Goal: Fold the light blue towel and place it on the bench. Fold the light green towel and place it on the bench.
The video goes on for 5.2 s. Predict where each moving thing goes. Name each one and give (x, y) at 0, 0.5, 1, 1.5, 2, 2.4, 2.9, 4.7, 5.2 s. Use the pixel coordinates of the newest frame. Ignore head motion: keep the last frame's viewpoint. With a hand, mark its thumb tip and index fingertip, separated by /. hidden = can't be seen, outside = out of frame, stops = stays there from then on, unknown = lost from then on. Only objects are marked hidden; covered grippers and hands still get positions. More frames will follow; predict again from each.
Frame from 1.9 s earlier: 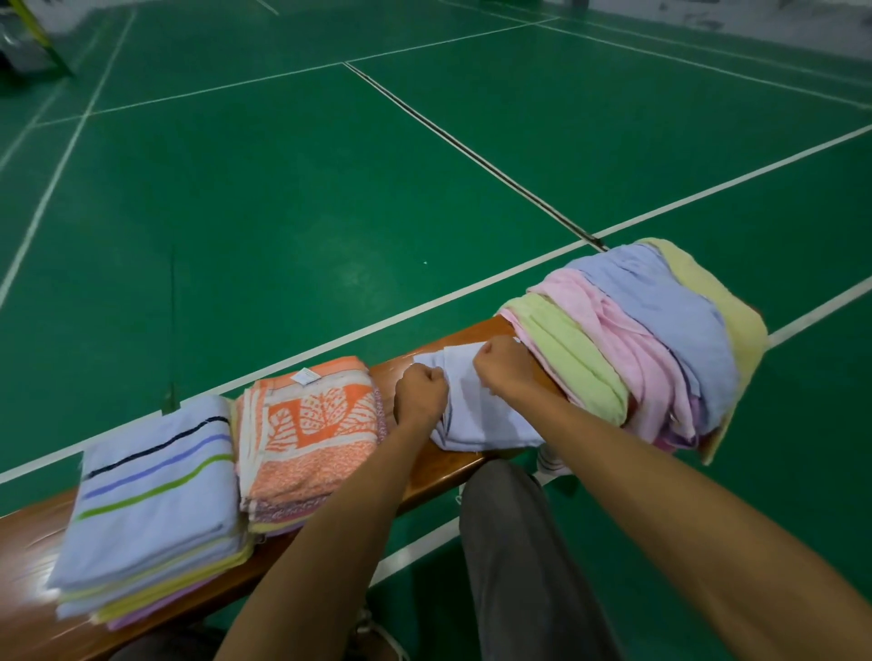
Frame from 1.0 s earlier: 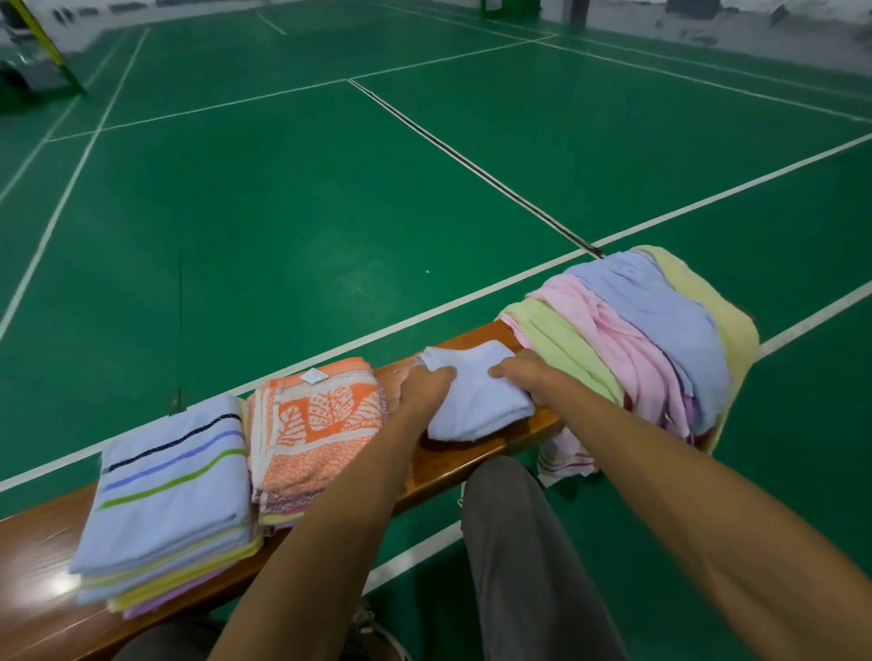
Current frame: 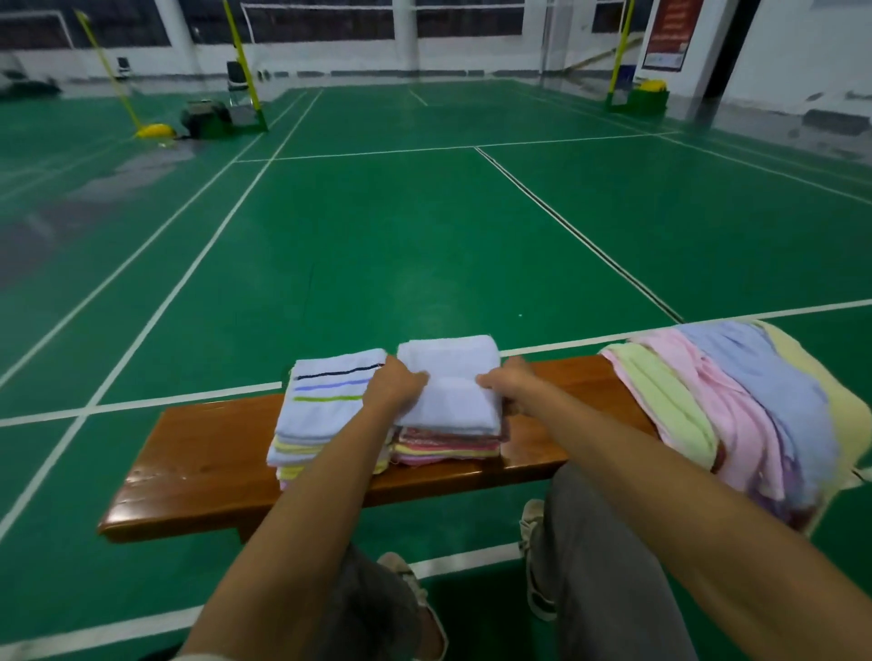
light blue towel: (450, 384) (456, 372) (443, 365) (447, 367) (468, 363) stops
light green towel: (668, 398) (668, 398) (668, 398) (668, 398) (668, 398) (668, 398) (664, 365) (586, 346) (582, 344)
left hand: (424, 369)/(398, 368) (455, 361)/(448, 341) (453, 365)/(440, 341) (453, 367)/(442, 343) (497, 356)/(491, 325) (581, 359)/(576, 334) (646, 383)/(638, 379) (593, 302)/(578, 311) (580, 307)/(581, 290)
right hand: (474, 381)/(490, 383) (476, 358)/(481, 338) (456, 364)/(456, 342) (454, 365)/(458, 342) (500, 371)/(500, 331) (588, 371)/(584, 338) (644, 405)/(651, 387) (602, 301)/(590, 319) (614, 294)/(619, 307)

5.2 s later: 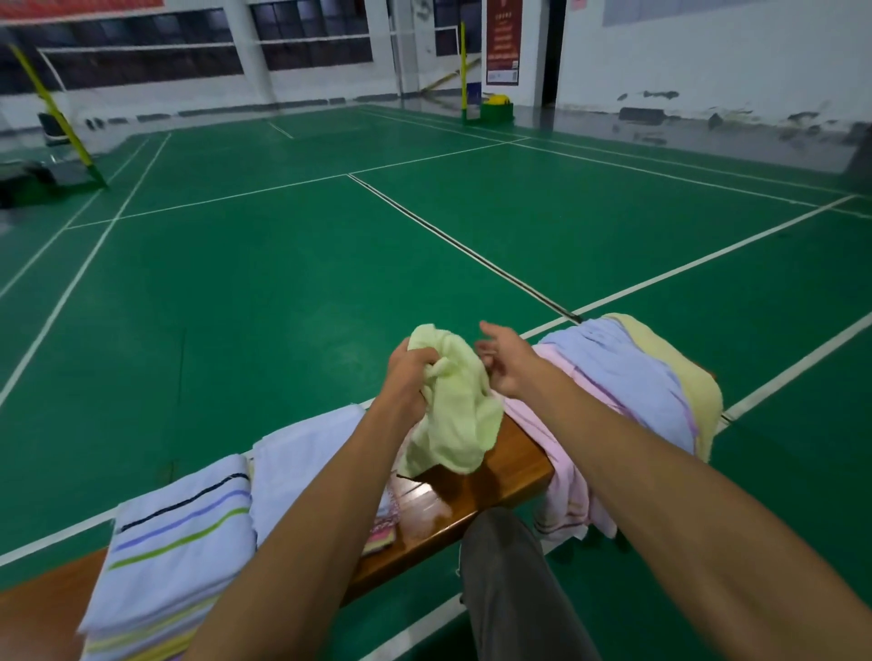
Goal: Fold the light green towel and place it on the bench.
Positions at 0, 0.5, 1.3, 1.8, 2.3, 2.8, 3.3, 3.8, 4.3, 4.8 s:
light green towel: (451, 402) (446, 409) (437, 364) (448, 365) (469, 385) (465, 370) (459, 370) (466, 360) (459, 336) (455, 332)
left hand: (442, 361)/(441, 339) (449, 315)/(443, 324) (379, 303)/(379, 306) (380, 326)/(362, 334) (340, 307)/(342, 312) (349, 310)/(343, 304) (366, 293)/(358, 299) (343, 300)/(342, 302) (341, 269)/(341, 277) (340, 253)/(345, 272)
right hand: (476, 335)/(481, 349) (459, 357)/(435, 375) (479, 267)/(460, 282) (492, 247)/(477, 267) (513, 267)/(515, 297) (523, 272)/(528, 278) (531, 262)/(547, 264) (573, 270)/(570, 279) (587, 242)/(576, 236) (565, 252)/(566, 262)

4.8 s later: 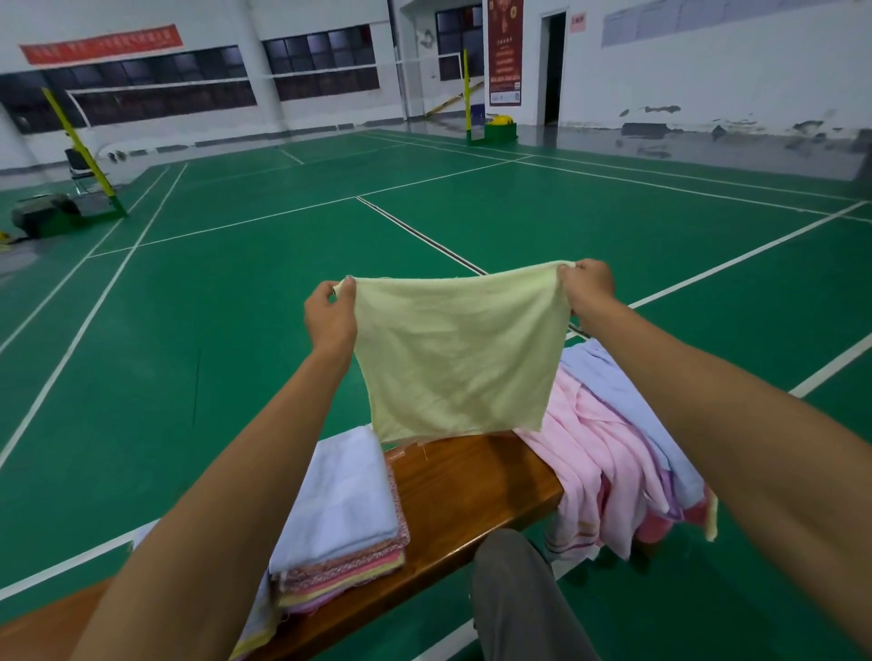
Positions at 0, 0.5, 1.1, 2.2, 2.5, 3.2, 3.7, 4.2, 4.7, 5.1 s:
light green towel: (459, 354) (476, 400) (483, 364) (494, 465) (495, 469) (484, 468) (464, 480) (463, 470) (458, 434) (396, 419)
left hand: (347, 281)/(353, 298) (359, 296)/(364, 315) (378, 344)/(380, 355) (395, 437)/(399, 439) (455, 442)/(443, 421) (476, 419)/(482, 418) (430, 449)/(421, 456) (449, 455)/(406, 444) (424, 405)/(421, 411) (355, 398)/(355, 404)
right hand: (565, 273)/(567, 283) (569, 280)/(571, 285) (577, 322)/(585, 322) (553, 392)/(558, 397) (541, 421)/(562, 417) (478, 408)/(491, 409) (446, 451)/(443, 454) (470, 450)/(497, 434) (469, 411)/(481, 414) (407, 405)/(415, 401)

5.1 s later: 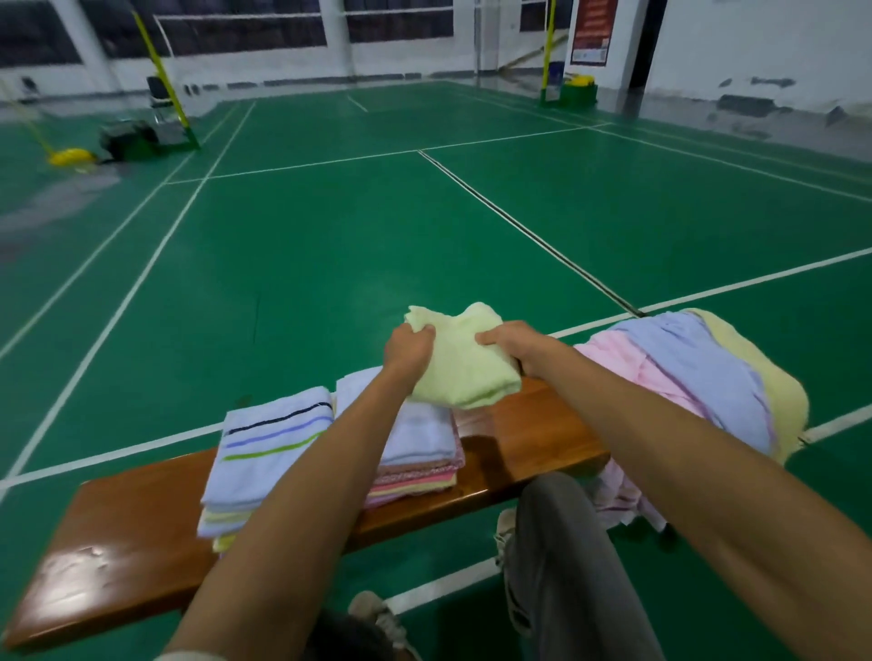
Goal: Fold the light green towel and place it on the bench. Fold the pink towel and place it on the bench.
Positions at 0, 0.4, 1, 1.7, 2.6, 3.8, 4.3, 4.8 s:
light green towel: (459, 357) (356, 388) (290, 442) (284, 450) (250, 441) stops
pink towel with stripes: (613, 484) (613, 484) (613, 484) (613, 484) (613, 484) (613, 484) (601, 415) (575, 421)
left hand: (427, 329)/(424, 336) (318, 360)/(312, 368) (230, 447)/(208, 426) (269, 435)/(263, 407) (311, 426)/(301, 377) (572, 374)/(567, 357) (576, 383)/(575, 402) (553, 350)/(559, 369)
right hand: (477, 342)/(483, 341) (370, 372)/(384, 367) (308, 425)/(325, 415) (284, 443)/(292, 402) (313, 405)/(310, 397) (567, 374)/(568, 361) (596, 394)/(599, 392) (550, 337)/(535, 368)

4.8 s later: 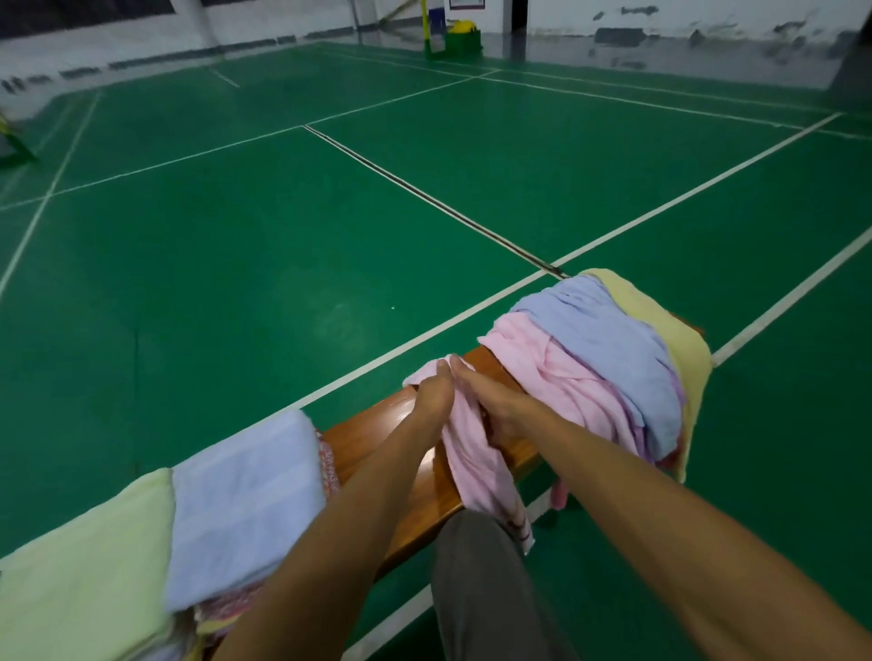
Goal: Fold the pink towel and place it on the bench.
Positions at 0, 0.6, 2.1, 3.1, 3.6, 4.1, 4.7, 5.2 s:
pink towel with stripes: (476, 450) (420, 380) (364, 364) (409, 359) (413, 350) (401, 342) (396, 341) (406, 345)
left hand: (443, 363)/(456, 381) (367, 306)/(384, 307) (254, 311)/(265, 308) (290, 325)/(309, 302) (270, 274)/(257, 275) (264, 271)/(263, 286) (255, 251)/(265, 269) (259, 259)/(265, 263)
right hand: (430, 356)/(426, 389) (419, 261)/(420, 286) (422, 238)/(418, 256) (486, 244)/(482, 216) (529, 218)/(530, 222) (539, 224)/(531, 231) (533, 208)/(530, 217) (541, 226)/(528, 224)

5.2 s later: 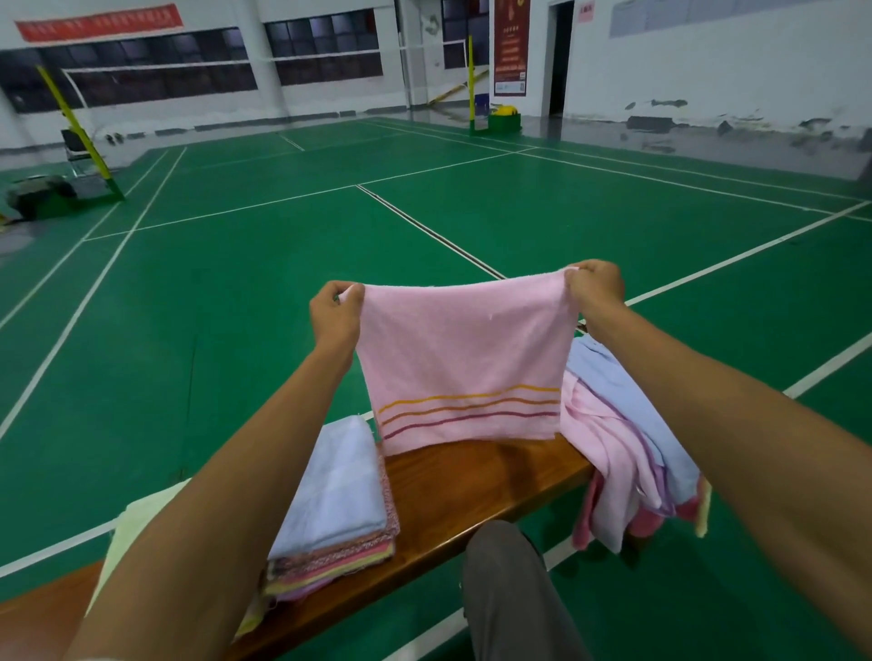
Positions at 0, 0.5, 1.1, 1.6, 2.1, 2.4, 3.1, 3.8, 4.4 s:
pink towel with stripes: (467, 361) (477, 390) (478, 361) (497, 470) (494, 458) (494, 460) (489, 456) (456, 475) (451, 477)
left hand: (356, 290)/(360, 293) (370, 307)/(374, 314) (373, 335)/(375, 341) (403, 439)/(406, 441) (396, 420)/(398, 418) (415, 433)/(412, 418) (512, 469)/(491, 430) (433, 439)/(437, 450) (443, 456)/(410, 458)
right hand: (576, 281)/(565, 279) (582, 288)/(570, 289) (582, 314)/(584, 313) (585, 417)/(591, 415) (563, 385)/(563, 391) (553, 412)/(564, 413) (530, 400)/(535, 394) (446, 451)/(439, 458) (455, 455)/(473, 454)

